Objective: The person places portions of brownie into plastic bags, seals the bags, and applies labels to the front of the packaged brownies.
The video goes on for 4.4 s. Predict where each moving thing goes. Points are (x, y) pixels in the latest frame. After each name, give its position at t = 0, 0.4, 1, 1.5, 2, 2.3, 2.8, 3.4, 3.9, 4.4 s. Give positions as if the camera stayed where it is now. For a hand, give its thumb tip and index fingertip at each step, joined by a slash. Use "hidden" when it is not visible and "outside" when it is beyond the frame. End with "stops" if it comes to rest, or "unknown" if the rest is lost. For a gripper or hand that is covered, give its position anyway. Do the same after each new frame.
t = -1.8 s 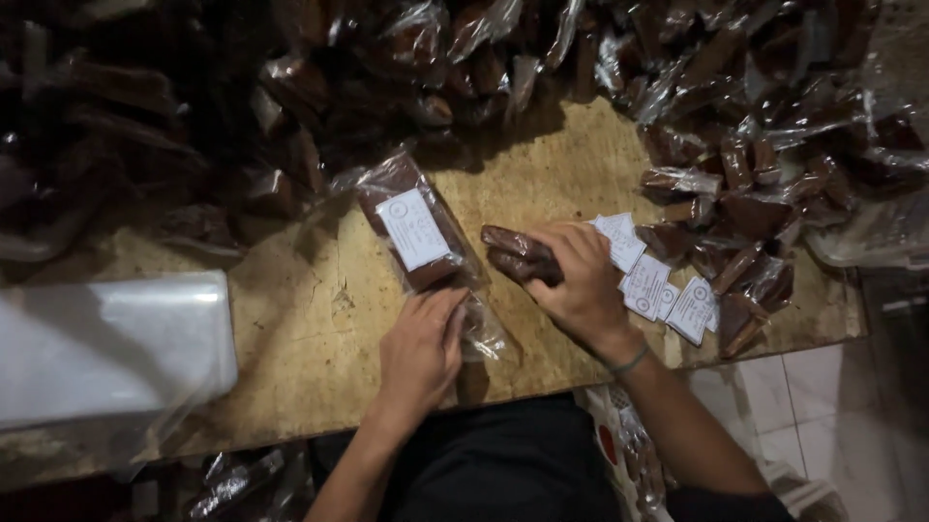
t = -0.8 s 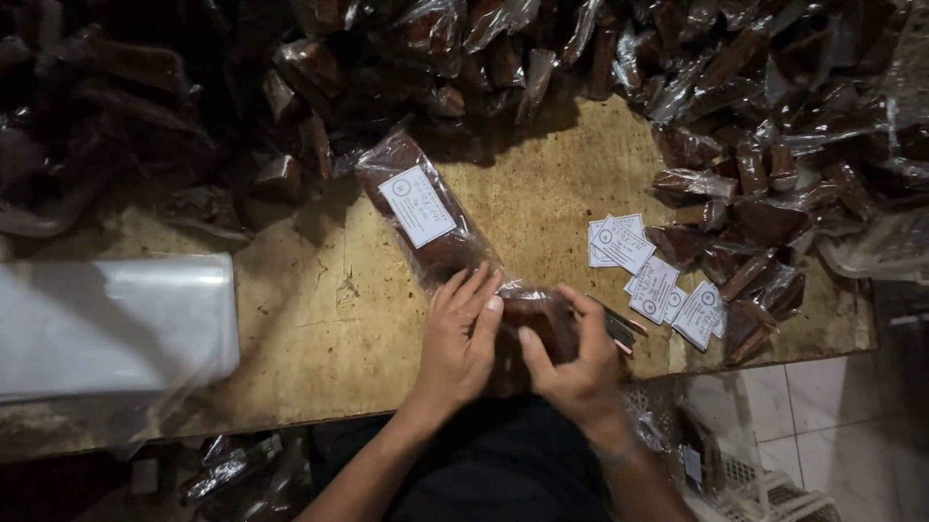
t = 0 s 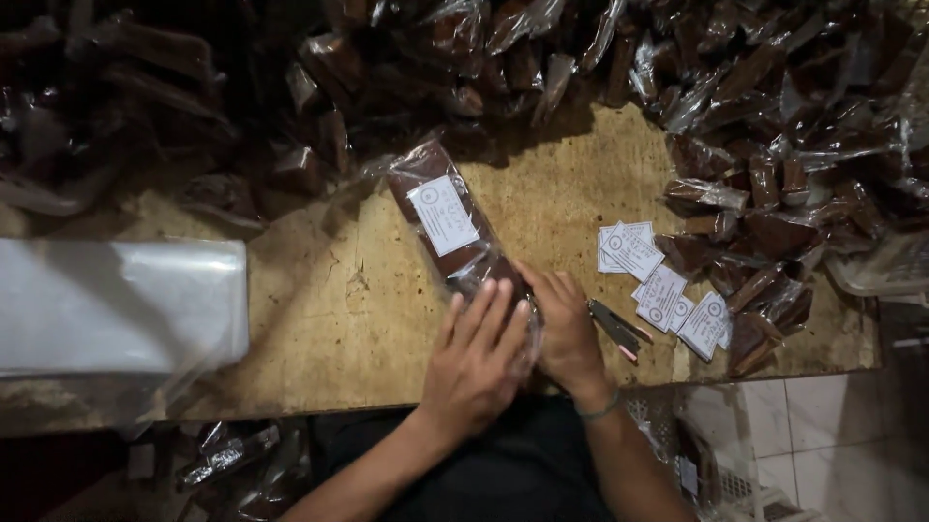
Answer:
labeled plastic bag of brownies: (456, 235) (464, 229) (471, 236) (476, 243) (522, 333) (522, 333) (553, 324) (562, 346) (544, 344) (532, 376)
left hand: (526, 350)/(532, 316) (464, 353)/(461, 297) (524, 344)/(533, 326) (496, 335)/(502, 294) (529, 278)/(549, 278) (541, 276)/(561, 286) (530, 285)/(543, 291) (527, 352)/(527, 340) (520, 348)/(517, 340) (551, 385)/(541, 368)
right hand: (513, 308)/(514, 268) (502, 299)/(509, 267) (513, 294)/(526, 260) (513, 304)/(517, 249) (620, 364)/(611, 311) (546, 393)/(528, 346) (605, 331)/(582, 296) (669, 335)/(691, 347) (594, 331)/(602, 366) (674, 342)/(695, 347)

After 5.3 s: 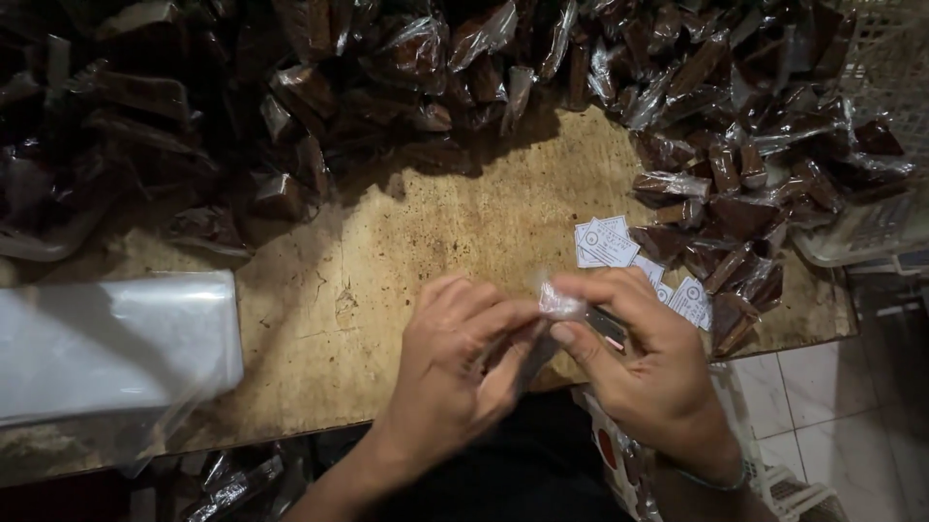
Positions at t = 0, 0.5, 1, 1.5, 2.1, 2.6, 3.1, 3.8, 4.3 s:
labeled plastic bag of brownies: (534, 331) (507, 339) (513, 339) (496, 326) (467, 328) (508, 321) hidden hidden hidden
small stapler: (607, 326) (605, 312) (603, 302) (639, 275) (615, 295) (624, 272) (568, 307) (578, 315) (578, 315)
clear plastic bag: hidden hidden hidden hidden hidden hidden hidden (389, 300) (495, 315)
left hand: (542, 341)/(545, 312) (541, 318)/(522, 281) (526, 324)/(526, 326) (562, 310)/(562, 308) (579, 313)/(568, 302) (518, 368)/(494, 309) (238, 400)/(208, 421) (414, 333)/(414, 321) (467, 318)/(472, 308)
right hand: (555, 331)/(554, 286) (554, 347)/(553, 294) (570, 317)/(575, 286) (683, 263)/(638, 258) (662, 241)/(617, 271) (674, 221)/(636, 242) (540, 300)/(562, 292) (489, 323)/(481, 295) (521, 277)/(523, 251)

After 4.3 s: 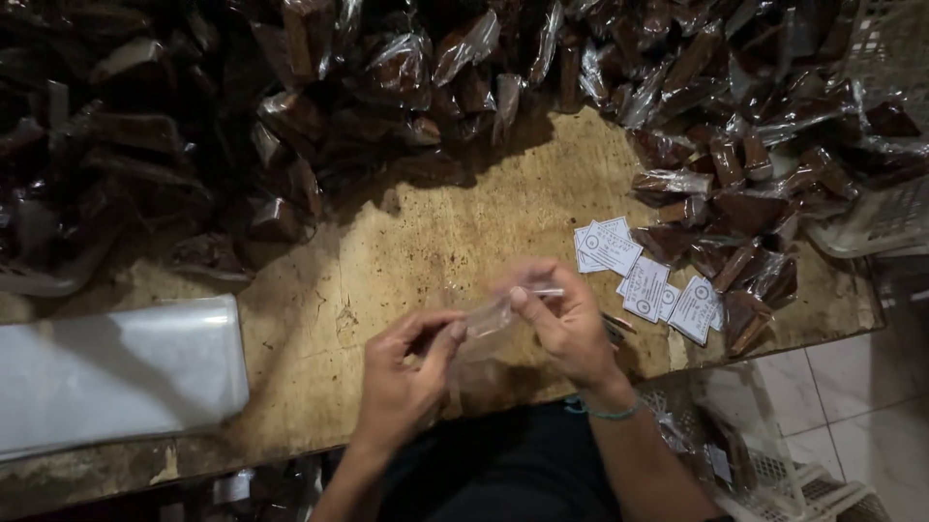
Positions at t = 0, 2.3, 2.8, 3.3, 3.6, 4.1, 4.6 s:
clear plastic bag: (491, 331) hidden (310, 290) (334, 271) (336, 274) (346, 280) (351, 303)
wrapped brownie wedge: hidden hidden hidden hidden hidden (538, 262) (559, 280)
right hand: (515, 291)/(517, 264) outside outside (130, 61)/outside (220, 87)/outside (440, 135)/(430, 110) (490, 323)/(488, 305)

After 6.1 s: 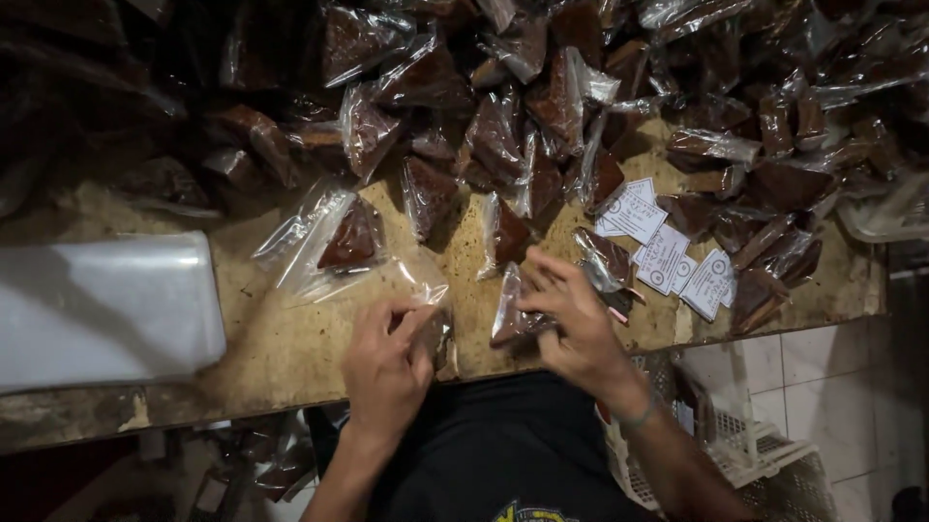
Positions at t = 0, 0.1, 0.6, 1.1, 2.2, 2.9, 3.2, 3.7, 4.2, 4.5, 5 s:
clear plastic bag: (363, 268) (363, 272) (365, 271) (357, 276) (354, 273) (371, 287) stops
wrapped brownie wedge: (515, 309) (525, 311) (542, 309) (477, 294) (502, 287) (457, 322) (449, 315) stops
wrapped brownie wedge: (504, 235) (504, 235) (504, 235) (508, 226) (510, 264) (471, 309) (460, 301) hidden hidden hidden hidden
wrapped brownie wedge: (351, 239) (351, 239) (351, 239) (351, 239) (351, 239) (351, 239) (351, 239) (360, 250) (439, 301) (459, 314) (537, 346)
wrapped brownie wedge: (493, 141) (493, 141) (493, 141) (493, 141) (493, 141) (493, 141) (493, 141) (480, 148) (479, 301) (532, 307) (546, 334)
left hand: (423, 330)/(434, 308) (425, 326)/(427, 307) (428, 325)/(440, 282) (423, 337)/(450, 315) (436, 351)/(461, 287) (473, 353)/(502, 313) (471, 369)/(502, 350) (381, 283)/(387, 239) (423, 295)/(456, 281) (480, 338)/(460, 301) (462, 327)/(404, 286)
right hand: (545, 326)/(516, 306) (555, 314)/(514, 294) (524, 335)/(546, 294) (491, 248)/(524, 237) (523, 305)/(515, 258) (485, 329)/(491, 302) (477, 319)/(477, 299) (462, 198)/(455, 157) (491, 321)/(483, 243) (531, 335)/(559, 263) (557, 363)/(556, 314)

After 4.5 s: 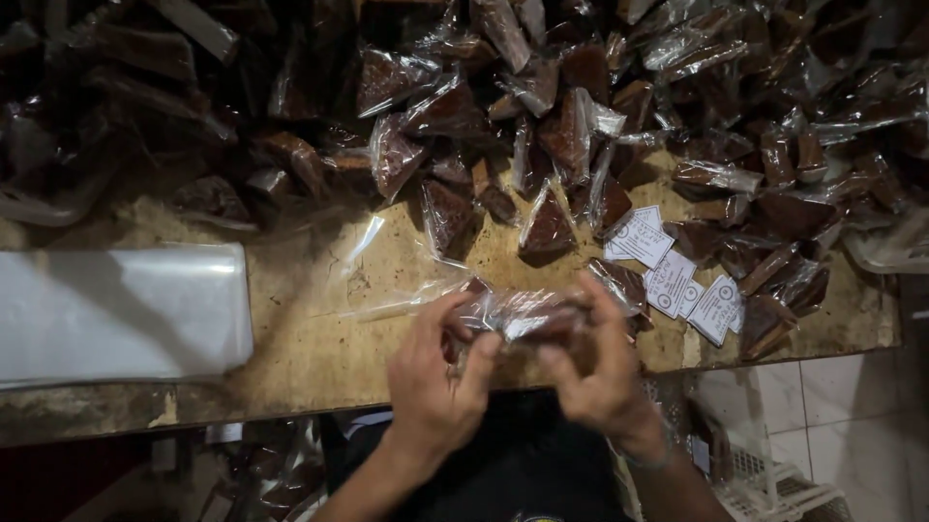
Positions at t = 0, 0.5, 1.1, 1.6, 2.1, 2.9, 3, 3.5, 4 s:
clear plastic bag: (406, 283) (406, 283) (410, 301) (434, 291) (451, 278) (434, 277) (437, 275) (446, 280) (447, 242)
wrapped brownie wedge: (464, 308) (464, 308) (464, 308) (482, 296) (464, 288) (453, 293) (452, 291) (453, 297) (456, 249)
wrapped brownie wedge: (476, 315) (547, 356) (495, 358) (502, 335) (462, 322) (450, 329) (449, 326) (440, 332) (440, 279)
wrapped brownie wedge: (543, 318) (557, 348) (505, 351) hidden hidden hidden hidden hidden hidden
wrapped brownie wedge: (547, 226) (547, 226) (547, 226) (547, 226) (547, 226) (561, 210) (576, 217) (577, 227) (591, 257)
wrapped brownie wedge: (447, 219) (447, 219) (447, 219) (447, 219) (447, 219) (447, 219) (447, 219) (446, 201) (524, 258)
left hand: (495, 340)/(476, 308) (477, 337)/(425, 293) (469, 394)/(455, 335) (514, 345)/(512, 297) (523, 383)/(520, 344) (492, 354)/(498, 324) (495, 357)/(500, 325) (474, 368)/(475, 335) (485, 327)/(487, 301)
right hand: (542, 343)/(569, 275) (566, 376)/(566, 328) (499, 372)/(496, 356) (506, 345)/(520, 331) (495, 320)/(483, 289) (496, 243)/(482, 214) (480, 239)/(474, 199) (431, 222)/(448, 163) (561, 287)/(569, 261)

